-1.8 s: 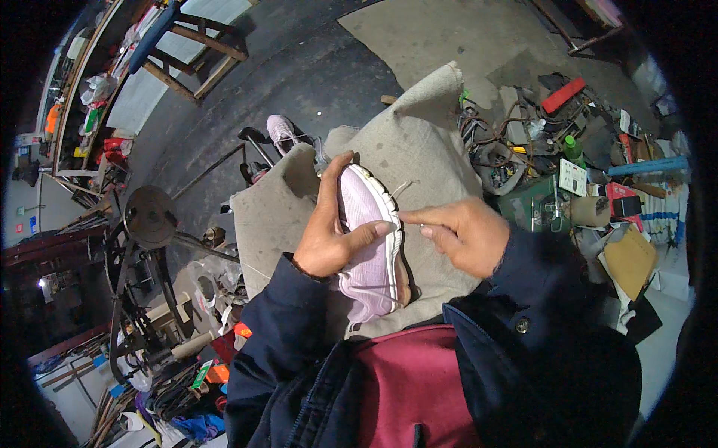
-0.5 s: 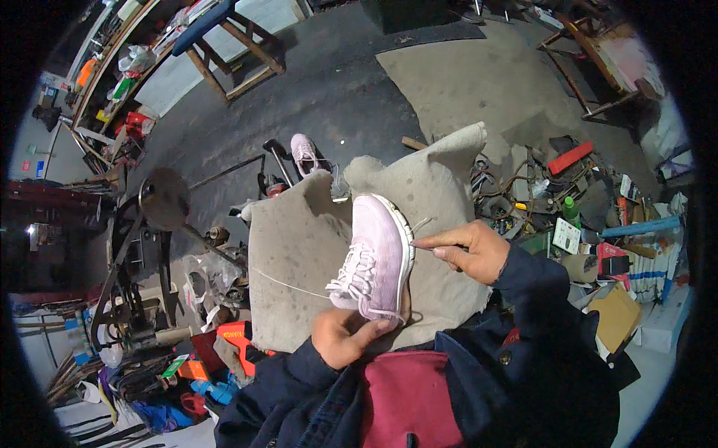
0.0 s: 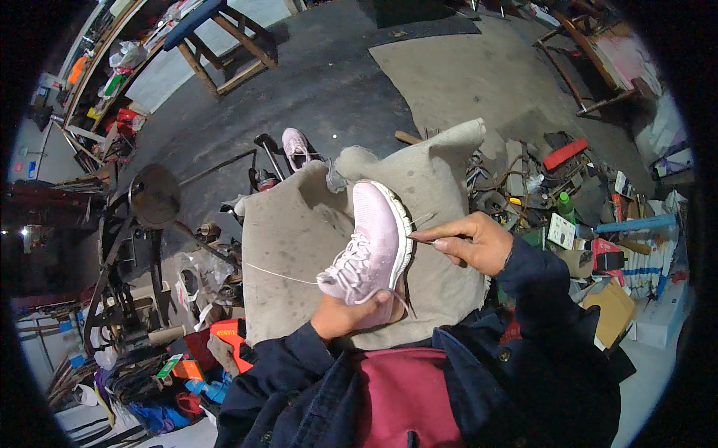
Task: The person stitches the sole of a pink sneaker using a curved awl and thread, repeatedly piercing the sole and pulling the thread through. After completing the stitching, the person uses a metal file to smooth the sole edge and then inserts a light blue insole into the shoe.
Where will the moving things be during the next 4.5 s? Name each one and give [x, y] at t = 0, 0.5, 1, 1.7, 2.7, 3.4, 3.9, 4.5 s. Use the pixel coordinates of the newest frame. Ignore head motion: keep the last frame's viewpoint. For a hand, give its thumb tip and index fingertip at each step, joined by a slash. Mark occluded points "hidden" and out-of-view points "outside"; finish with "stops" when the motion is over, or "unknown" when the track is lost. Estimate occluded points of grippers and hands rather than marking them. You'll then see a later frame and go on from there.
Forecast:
pink sneaker: [372, 249] [379, 252] [392, 247] [382, 236] [378, 236] [387, 228] [381, 233] [375, 244]
metal stitching awl: [425, 241] [430, 245] [440, 240] [444, 228] [438, 226] [439, 219] [442, 221] [466, 227]
white stitching thread: [283, 276] [283, 276] [283, 276] [276, 275] [278, 286] [264, 281] [260, 284] [289, 281]
left hand: [386, 294]/[375, 258] [387, 324]/[396, 275] [400, 306]/[414, 260] [385, 313]/[382, 268] [393, 281]/[396, 242] [413, 268]/[403, 226] [404, 269]/[396, 230] [386, 275]/[389, 249]
right hand: [438, 247]/[417, 238] [441, 247]/[423, 244] [446, 242]/[440, 241] [447, 229]/[444, 226] [443, 232]/[437, 229] [440, 223]/[443, 223] [433, 235]/[449, 223] [444, 239]/[475, 230]

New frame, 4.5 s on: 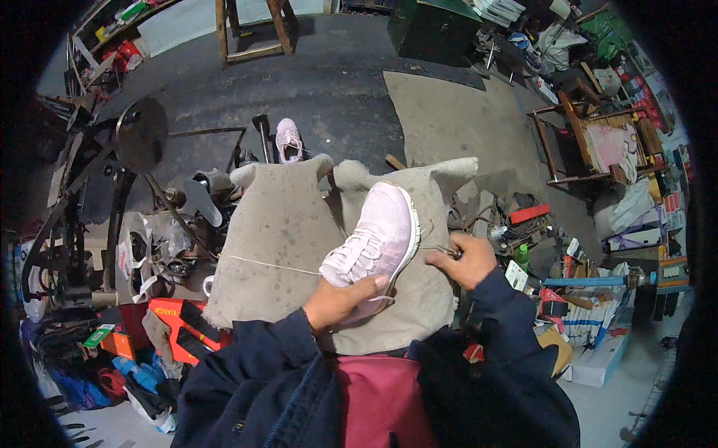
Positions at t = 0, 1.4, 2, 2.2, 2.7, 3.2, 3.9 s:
pink sneaker: [376, 248] [368, 253] [399, 218] [395, 213] [388, 262] [381, 257] [389, 270]
metal stitching awl: [449, 252] [423, 240] [442, 258] [440, 256] [417, 252] [452, 244] [422, 228]
white stitching thread: [277, 267] [246, 289] [422, 249] [419, 245] [401, 232] [411, 236] [401, 228]
left hand: [384, 278]/[384, 256] [209, 301]/[211, 294] [389, 277]/[424, 261] [398, 263]/[414, 253] [399, 221]/[390, 228] [388, 202]/[378, 217] [408, 232]/[408, 229]
right hand: [428, 259]/[454, 256] [391, 251]/[420, 237] [433, 272]/[426, 276] [434, 267]/[423, 267] [420, 265]/[411, 252] [433, 247]/[428, 249] [412, 226]/[414, 208]

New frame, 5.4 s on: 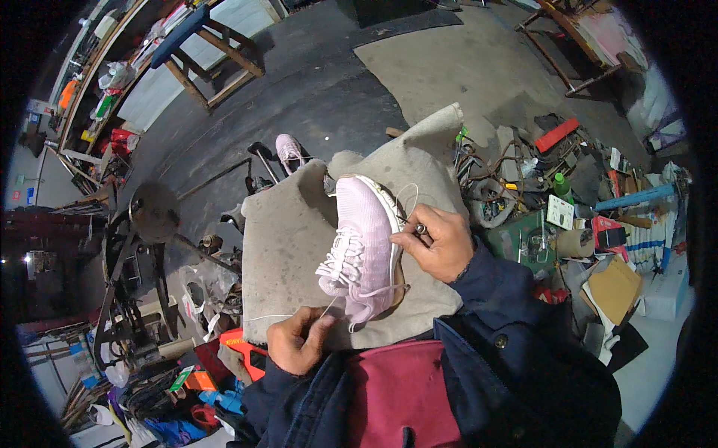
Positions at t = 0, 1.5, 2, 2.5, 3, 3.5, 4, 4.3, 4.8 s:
metal stitching awl: [416, 227] [411, 236] [409, 236] [416, 237] [418, 235] [419, 234] [434, 212] [408, 250] [413, 245]
white stitching thread: [325, 309] [273, 310] [276, 317] [296, 317] [286, 315] stops
left hand: [324, 320]/[320, 315] [295, 326]/[311, 341] [280, 333]/[297, 348] [253, 335]/[227, 324] [375, 325]/[373, 293] [396, 300]/[392, 271] [369, 288]/[363, 258] [369, 292]/[362, 258] [379, 292]/[369, 263]
right hand: [394, 238]/[413, 231] [391, 242]/[411, 235] [392, 243]/[410, 235] [393, 245]/[411, 237] [394, 243]/[413, 235] [394, 241]/[412, 236] [431, 223]/[426, 207] [420, 261]/[402, 237] [426, 254]/[403, 232]

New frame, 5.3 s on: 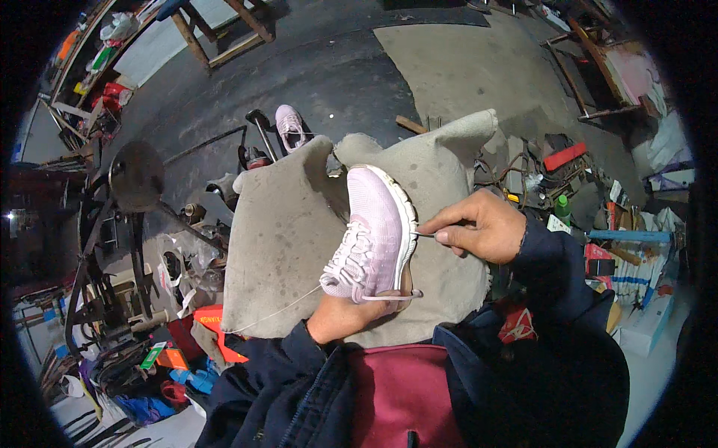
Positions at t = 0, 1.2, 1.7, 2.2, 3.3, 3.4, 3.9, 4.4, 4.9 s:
pink sneaker: [374, 239] [380, 220] [391, 221] [380, 221] [382, 213] [382, 211] [377, 217] [364, 224] [357, 230]
metal stitching awl: [427, 235] [441, 223] [445, 220] [441, 220] [436, 207] [437, 207] [445, 209] [469, 220] [482, 210]
white stitching thread: [280, 309] [269, 293] [244, 309] [274, 303] [261, 295] [263, 295] [265, 298] [264, 302] [250, 308]
left hand: [390, 306]/[384, 256] [362, 294]/[362, 276] [320, 291]/[317, 292] [382, 307]/[369, 261] [414, 268]/[407, 216] [412, 264]/[410, 221] [405, 257]/[400, 222] [381, 254]/[383, 224] [360, 250]/[367, 222]
right hand: [440, 238]/[423, 234] [445, 228]/[441, 223] [449, 225]/[444, 219] [446, 225]/[442, 218] [438, 215]/[444, 214] [436, 214]/[442, 214] [420, 228]/[447, 207] [472, 232]/[462, 198] [463, 214]/[474, 216]

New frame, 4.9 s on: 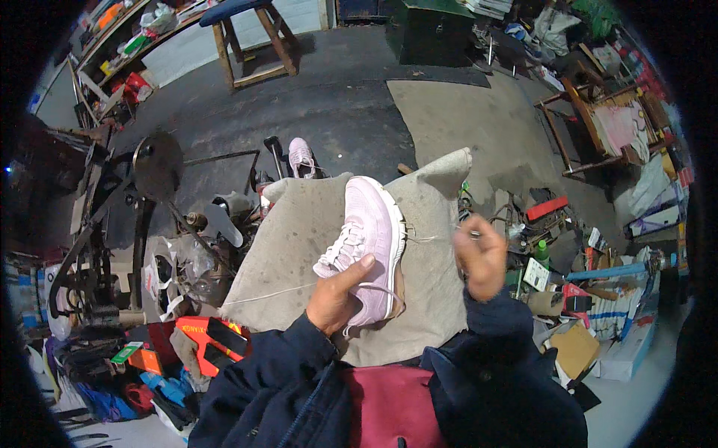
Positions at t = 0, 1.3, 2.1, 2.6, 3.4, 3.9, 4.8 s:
pink sneaker: [367, 246] [382, 276] [372, 254] [372, 254] [376, 264] [371, 255] [367, 251]
metal stitching awl: [472, 234] [425, 238] [411, 237] [406, 235] [412, 214] [411, 223] [408, 225]
white stitching thread: [271, 295] [406, 241] [392, 224] [394, 225] [401, 220] [386, 202] [397, 206]
left hand: [370, 261]/[375, 243] [388, 253]/[405, 242] [376, 203]/[378, 215] [372, 195]/[372, 208] [394, 217]/[396, 209] [372, 188]/[366, 186] [313, 260]/[305, 241]
right hand: [457, 235]/[465, 240] [418, 252]/[414, 257] [418, 250]/[412, 243] [415, 239]/[410, 236] [403, 220]/[399, 203] [407, 225]/[399, 211] [397, 238]/[408, 228]

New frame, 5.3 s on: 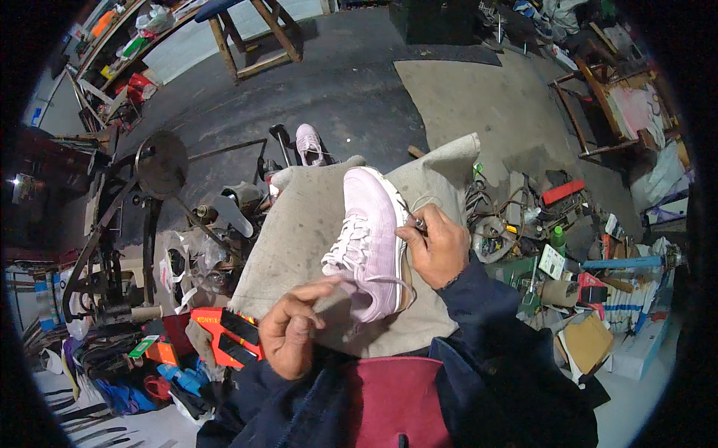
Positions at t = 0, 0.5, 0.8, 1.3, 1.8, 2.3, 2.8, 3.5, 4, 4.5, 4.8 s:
metal stitching awl: [415, 221] [414, 223] [417, 226] [417, 226] [425, 217] [454, 224] [421, 251] [421, 249] [425, 244] stops
white stitching thread: [264, 299] [316, 327] [262, 338] [291, 315] [280, 295] stops
left hand: [306, 317]/[317, 322] [233, 341]/[251, 355] [274, 364]/[285, 379] [203, 343]/[215, 346] [353, 321]/[348, 282] [383, 278]/[373, 250] [378, 277]/[372, 247] [388, 290]/[380, 259] [385, 287]/[383, 266] [382, 286]/[378, 257] [382, 283]/[381, 263]
right hand: [401, 229]/[416, 222] [400, 235]/[416, 224] [403, 233]/[419, 226] [404, 230]/[420, 227] [414, 224]/[425, 223] [446, 234]/[445, 213] [429, 265]/[418, 237] [430, 259]/[414, 234] [435, 252]/[414, 231] stops

